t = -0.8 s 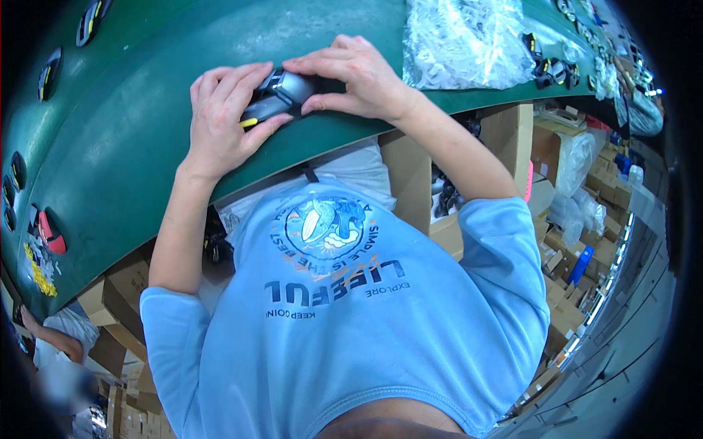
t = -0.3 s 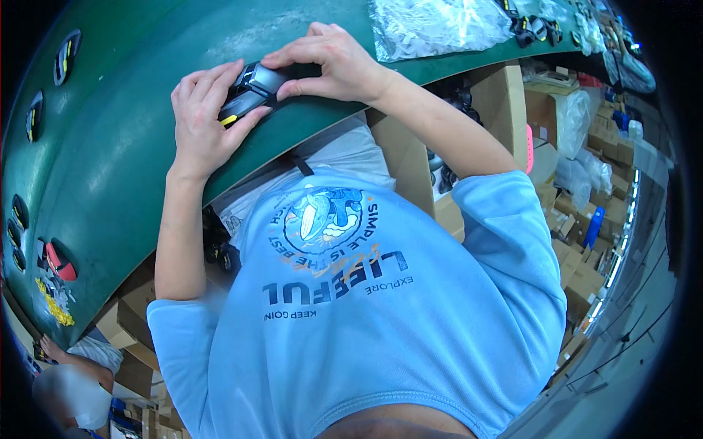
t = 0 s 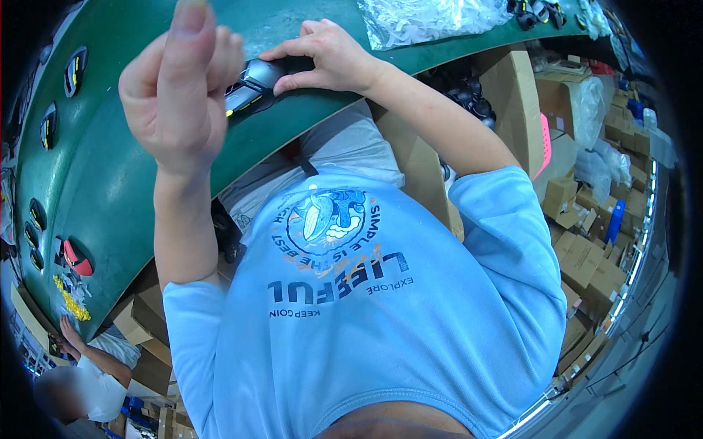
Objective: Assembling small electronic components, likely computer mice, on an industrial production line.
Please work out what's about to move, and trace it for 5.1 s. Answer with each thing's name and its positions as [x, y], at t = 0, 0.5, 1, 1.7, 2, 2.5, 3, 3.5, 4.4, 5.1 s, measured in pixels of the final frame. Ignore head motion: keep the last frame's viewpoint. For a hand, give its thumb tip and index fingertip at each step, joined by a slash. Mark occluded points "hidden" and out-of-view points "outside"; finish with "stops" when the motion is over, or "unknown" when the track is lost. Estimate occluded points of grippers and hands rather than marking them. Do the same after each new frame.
black and grey mouse with yellow buttons: [250, 88] [239, 91] outside stops
black and grey mouse body with yellow buttons: hidden hidden outside [221, 5] [204, 86] [212, 113] [232, 116] [231, 117] [237, 110] [237, 110]
small clear plastic strip: hidden hidden hidden hidden outside [284, 61] [235, 112] hidden hidden hidden
grey curved mouse cover: hidden hidden hidden hidden hidden hidden hidden hidden [423, 79] [258, 130]
left hand: [193, 28]/[199, 88] [245, 109]/[234, 69] outside [224, 23]/outside [220, 111]/[191, 50] [224, 139]/[185, 88] [248, 129]/[215, 93] [230, 125]/[220, 84] [275, 141]/[245, 85] [240, 137]/[234, 110]
right hand: [280, 90]/[265, 60] [267, 99]/[253, 69] [268, 99]/[256, 72] outside outside [299, 66]/[293, 54] [250, 111]/[248, 103] [256, 137]/[232, 119] [430, 96]/[450, 71] [264, 143]/[238, 94]

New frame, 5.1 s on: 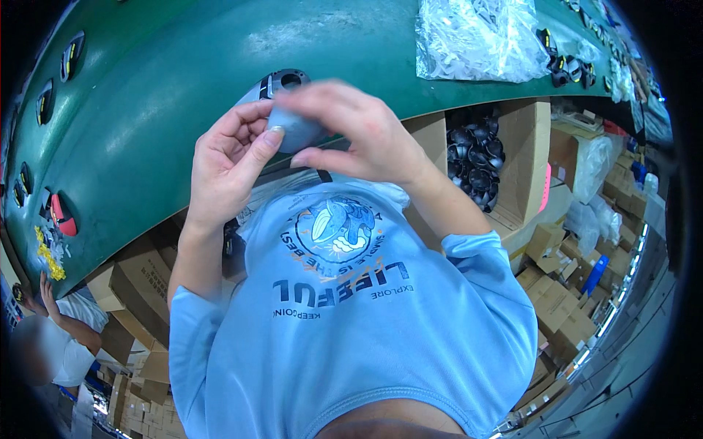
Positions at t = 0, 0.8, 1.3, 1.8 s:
black and grey mouse body with yellow buttons: [277, 88] [271, 112] [269, 112] [264, 105]
grey curved mouse cover: [294, 126] [302, 95] [294, 98] [285, 95]
left hand: [274, 128]/[272, 98] [271, 133]/[259, 79] [268, 132]/[260, 76] [269, 122]/[250, 76]
right hand: [298, 142]/[287, 84] [303, 117]/[282, 77] [301, 121]/[281, 80] [294, 119]/[275, 82]

